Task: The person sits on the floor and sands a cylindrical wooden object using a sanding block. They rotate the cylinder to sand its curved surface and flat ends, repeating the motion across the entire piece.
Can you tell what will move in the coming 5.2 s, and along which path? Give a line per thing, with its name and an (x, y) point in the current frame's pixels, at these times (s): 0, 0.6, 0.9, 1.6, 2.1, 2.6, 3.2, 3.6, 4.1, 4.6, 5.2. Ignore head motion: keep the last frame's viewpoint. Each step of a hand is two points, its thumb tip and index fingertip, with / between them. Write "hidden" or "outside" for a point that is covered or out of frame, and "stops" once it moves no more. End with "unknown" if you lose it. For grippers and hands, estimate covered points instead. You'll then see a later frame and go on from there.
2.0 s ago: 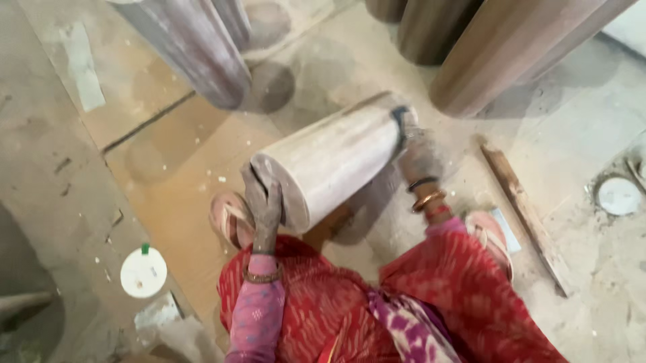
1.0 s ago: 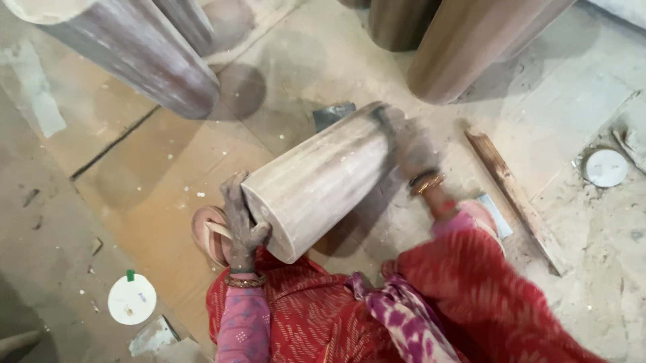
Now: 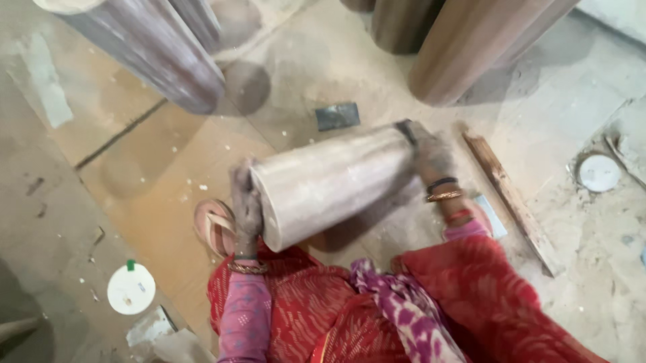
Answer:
pale wooden cylinder: (333, 185) (344, 191) (355, 203) (352, 199) (356, 205) (352, 199) (348, 187) (382, 159) (322, 148) (320, 141) (309, 132)
dark sanding block: (406, 131) (369, 155) (382, 167) (399, 164) (411, 172) (446, 173) (466, 150) (482, 131) (320, 109) (362, 72) (322, 155)
left hand: (255, 188)/(249, 157) (266, 193)/(259, 152) (282, 212)/(271, 167) (276, 188)/(264, 153) (277, 185)/(269, 156) (261, 173)/(267, 158) (259, 173)/(261, 158) (280, 161)/(279, 148) (279, 142)/(275, 122) (280, 106)/(280, 80) (269, 93)/(270, 74)
right hand: (405, 153)/(393, 133) (377, 180)/(373, 156) (393, 194)/(394, 176) (404, 189)/(401, 163) (416, 187)/(405, 158) (440, 200)/(441, 191) (393, 208)/(393, 198) (469, 153)/(471, 143) (337, 135)/(332, 99) (377, 102)/(373, 74) (348, 166)/(327, 148)

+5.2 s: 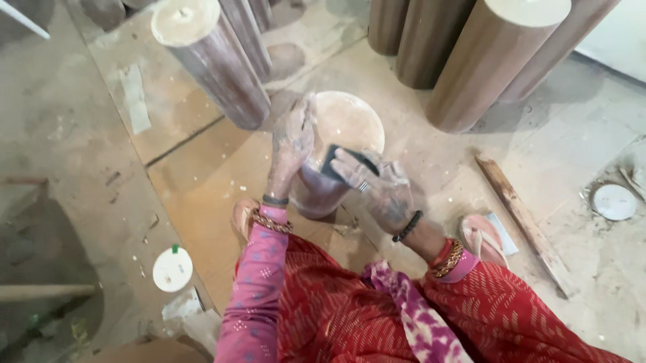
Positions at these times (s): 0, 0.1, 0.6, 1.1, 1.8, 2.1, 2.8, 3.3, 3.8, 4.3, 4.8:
pale wooden cylinder: (338, 146) (335, 153) (341, 152) (334, 150) (338, 149) (335, 149) (334, 153) (330, 156) (325, 153) (342, 157) (334, 154)
dark sanding block: (348, 165) (366, 139) (383, 119) (376, 132) (380, 137) (355, 174) (375, 129) (361, 116) (378, 134) (380, 124) (375, 140)
left hand: (309, 112)/(311, 98) (310, 113)/(312, 96) (309, 117)/(314, 96) (305, 111)/(309, 95) (313, 107)/(317, 96) (311, 107)/(315, 95) (312, 109)/(316, 97) (295, 121)/(282, 101) (313, 120)/(306, 97) (331, 113)/(330, 106) (329, 112)/(329, 104)
right hand: (370, 178)/(353, 159) (383, 151)/(370, 127) (391, 152)/(386, 134) (388, 162)/(384, 156) (391, 167)/(380, 145) (378, 174)/(355, 158) (385, 142)/(394, 134) (370, 124)/(364, 107) (382, 152)/(375, 128) (385, 143)/(376, 125) (381, 145)/(357, 128)

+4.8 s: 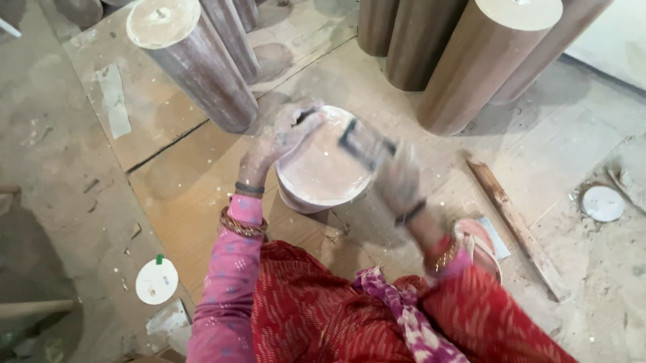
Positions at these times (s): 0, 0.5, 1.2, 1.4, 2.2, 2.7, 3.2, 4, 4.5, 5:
pale wooden cylinder: (323, 159) (329, 160) (321, 155) (323, 159) (323, 160) (321, 159) (321, 158) (298, 146) (324, 161) (327, 163)
dark sanding block: (365, 144) (372, 130) (339, 191) (362, 132) (350, 186) (355, 173) (362, 137) (353, 148) (362, 120) (367, 128)
left hand: (317, 116)/(317, 108) (322, 114)/(323, 106) (312, 108)/(314, 104) (316, 111)/(319, 107) (283, 141)/(279, 127) (315, 115)/(318, 110) (314, 111)/(315, 109) (271, 106)/(274, 95) (320, 118)/(324, 108) (323, 121)/(324, 110)
right hand: (372, 149)/(346, 132) (375, 149)/(348, 126) (352, 179)/(329, 163) (366, 148)/(372, 137) (376, 178)/(364, 158) (369, 181)/(340, 167) (369, 156)/(346, 132) (374, 176)/(350, 153) (366, 140)/(350, 122) (376, 153)/(365, 132)

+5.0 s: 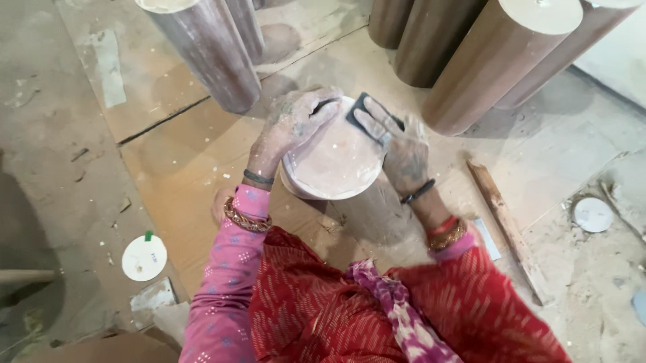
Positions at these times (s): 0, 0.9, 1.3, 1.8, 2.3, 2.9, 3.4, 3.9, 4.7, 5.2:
dark sanding block: (373, 118) (374, 143) (364, 181) (363, 161) (366, 147) (368, 115) (371, 126) (364, 143) (383, 119) (379, 105)
left hand: (332, 106)/(334, 96) (331, 106)/(333, 99) (329, 102)/(331, 96) (329, 103)/(332, 98) (335, 103)/(339, 100) (325, 123)/(323, 102) (316, 125)/(310, 109) (303, 125)/(296, 108) (333, 103)/(330, 105) (321, 105)/(321, 92)
right hand: (381, 145)/(372, 123) (389, 157)/(353, 141) (377, 179)/(360, 164) (381, 168)/(364, 155) (392, 154)/(351, 141) (382, 146)/(381, 131) (388, 154)/(355, 130) (381, 165)/(367, 144) (389, 138)/(370, 111) (397, 135)/(391, 123)

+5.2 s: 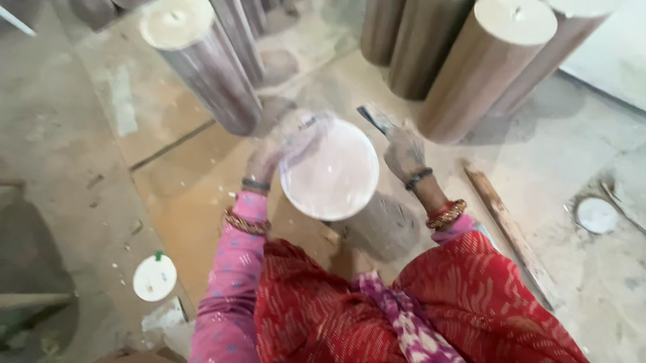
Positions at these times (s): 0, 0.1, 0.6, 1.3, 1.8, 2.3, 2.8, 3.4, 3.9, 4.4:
pale wooden cylinder: (329, 169) (329, 174) (330, 155) (344, 153) (347, 157) (345, 159) (346, 159) (347, 163) (343, 165) (353, 173)
dark sanding block: (374, 119) (387, 111) (363, 111) (376, 131) (380, 151) (380, 161) (388, 147) (390, 133) (392, 144) (387, 151)
left hand: (318, 122)/(318, 110) (317, 120)/(315, 103) (306, 158)/(279, 143) (320, 135)/(316, 119) (317, 137)/(313, 119) (307, 147)/(303, 132) (312, 143)/(306, 127) (312, 145)/(306, 124) (307, 146)/(304, 129) (315, 151)/(313, 140)
right hand: (394, 146)/(387, 135) (388, 135)/(385, 104) (361, 128)/(361, 106) (385, 146)/(361, 132) (400, 161)/(367, 151) (385, 168)/(372, 147) (402, 160)/(390, 143) (396, 155)/(379, 136) (409, 164)/(385, 150) (407, 164)/(369, 159)

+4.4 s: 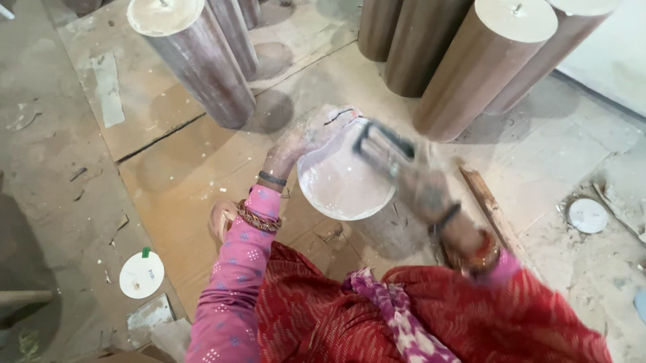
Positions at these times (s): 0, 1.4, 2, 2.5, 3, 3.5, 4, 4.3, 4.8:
pale wooden cylinder: (347, 169) (343, 168) (342, 145) (347, 142) (353, 143) (349, 144) (360, 143) stops
dark sanding block: (383, 148) (367, 202) (382, 111) (372, 177) (371, 183) (363, 187) (370, 176) (387, 110) (382, 111)
left hand: (309, 146)/(307, 136) (329, 126)/(324, 99) (318, 143)/(284, 120) (326, 111)/(327, 92) (338, 108)/(338, 93) (332, 110)/(333, 100) (344, 109)/(345, 95) (350, 109)/(352, 91) (350, 111)/(355, 93)
right hand: (402, 162)/(364, 156) (374, 192)/(356, 179) (386, 132)/(367, 105) (390, 183)/(368, 167) (391, 180)/(358, 167) (382, 185)/(350, 172) (397, 192)/(357, 172) (399, 143)/(376, 116) (393, 143)/(371, 121)

